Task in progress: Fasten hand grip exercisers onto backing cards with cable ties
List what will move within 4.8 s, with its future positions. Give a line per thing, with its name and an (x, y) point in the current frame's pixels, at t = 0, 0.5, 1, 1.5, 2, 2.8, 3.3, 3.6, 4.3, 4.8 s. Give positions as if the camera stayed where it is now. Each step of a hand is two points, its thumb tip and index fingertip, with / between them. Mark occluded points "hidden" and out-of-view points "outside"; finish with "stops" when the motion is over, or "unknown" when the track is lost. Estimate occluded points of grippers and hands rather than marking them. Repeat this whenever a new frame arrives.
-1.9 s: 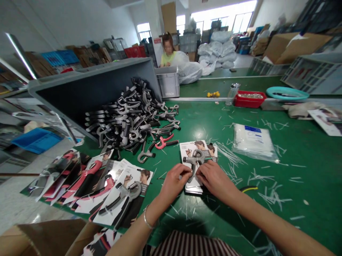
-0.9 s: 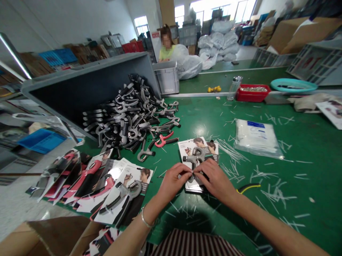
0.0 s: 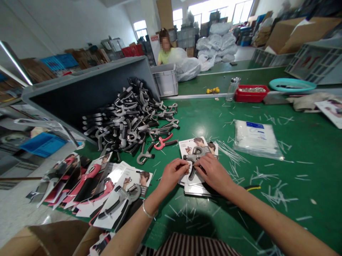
printed backing card: (193, 159) (193, 160) (193, 160) (194, 160) (194, 160) (194, 161) (200, 162) stops
yellow-handled cutting pliers: (248, 190) (248, 190) (248, 190) (248, 190) (248, 190) (248, 190) (261, 191) (254, 181) (223, 167) (218, 181)
left hand: (188, 167)/(189, 167) (189, 167)/(190, 168) (190, 167)/(190, 168) (192, 170)/(195, 173) (192, 170)/(190, 175) (184, 169)/(181, 167) (196, 165)/(193, 159) (196, 166)/(192, 158) (194, 165)/(191, 159) (192, 163)/(192, 159)
right hand: (196, 166)/(196, 169) (196, 168)/(196, 170) (197, 169)/(197, 171) (196, 171)/(194, 171) (196, 172)/(197, 174) (229, 176)/(227, 172) (260, 197)/(253, 191) (247, 184)/(240, 176) (224, 168)/(213, 152) (221, 174)/(212, 166)

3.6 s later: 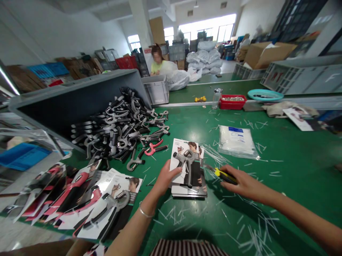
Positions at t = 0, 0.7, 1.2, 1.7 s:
yellow-handled cutting pliers: (221, 174) (199, 163) (197, 176) (193, 169)
right hand: (224, 180)/(220, 174) (206, 168)/(195, 153) (204, 174)/(196, 167) (202, 168)/(189, 158)

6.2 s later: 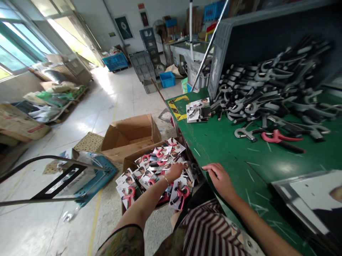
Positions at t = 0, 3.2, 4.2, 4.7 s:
gray hand grip exerciser: (197, 110) (197, 110) (172, 131) hidden
printed backing card: (198, 111) (198, 111) (174, 133) hidden
pile of carded hand grips: (158, 174) (154, 169) (147, 175) (147, 175)
left hand: (186, 170)/(186, 168) (143, 161)/(142, 158) unknown
right hand: (210, 170)/(204, 171) (172, 174)/(170, 164) (179, 136)/(179, 133) (141, 171)/(138, 168)

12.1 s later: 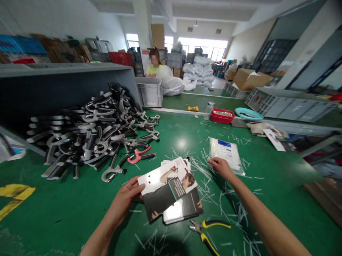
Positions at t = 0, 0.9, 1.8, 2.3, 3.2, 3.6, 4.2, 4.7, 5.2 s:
white cable tie: (207, 161) (151, 157) (151, 174) (151, 170) (150, 176) (151, 178) (149, 181) hidden hidden
left hand: (147, 183)/(149, 177) (145, 184)/(149, 176) (146, 182)/(151, 173) (144, 177)/(149, 174) (152, 185)/(155, 180) (153, 187)/(154, 179) (148, 185)/(147, 176) (146, 179)/(148, 181) (147, 200)/(147, 213)
right hand: (208, 161)/(209, 165) (151, 164)/(152, 167) (155, 168)/(155, 169) (152, 174)/(152, 176) (157, 172)/(151, 175) (156, 177)/(151, 178) (152, 181)/(151, 180) (168, 154)/(166, 154) (145, 155)/(144, 152)

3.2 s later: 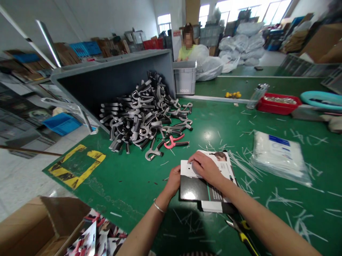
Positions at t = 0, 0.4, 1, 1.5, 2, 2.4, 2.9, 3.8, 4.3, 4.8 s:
printed backing card: (203, 182) (204, 183) (203, 182) (205, 173) (211, 183) (211, 183) (214, 180) (212, 180) (213, 180) (211, 177)
white cable tie: (189, 164) (190, 166) (188, 168) hidden hidden hidden hidden (210, 171) stops
pink hand grip exerciser: (175, 142) (175, 142) (175, 142) (175, 142) (173, 141) (201, 151) (211, 176) (211, 178) (211, 178) (211, 168)
left hand: (190, 172)/(192, 168) (190, 174)/(191, 167) (187, 172)/(185, 163) (188, 166)/(188, 168) (187, 185)/(186, 196) (190, 160)/(187, 143) (203, 174)/(204, 169) (210, 168)/(213, 167) (211, 171)/(213, 172) (219, 186)/(218, 189)
right hand: (195, 161)/(190, 163) (195, 166)/(190, 166) (190, 169)/(189, 168) (211, 145)/(208, 144) (181, 143)/(180, 140) (216, 150)/(212, 157) (226, 178)/(223, 176) (213, 175)/(211, 177) (214, 173)/(212, 177) (214, 168)/(211, 163)

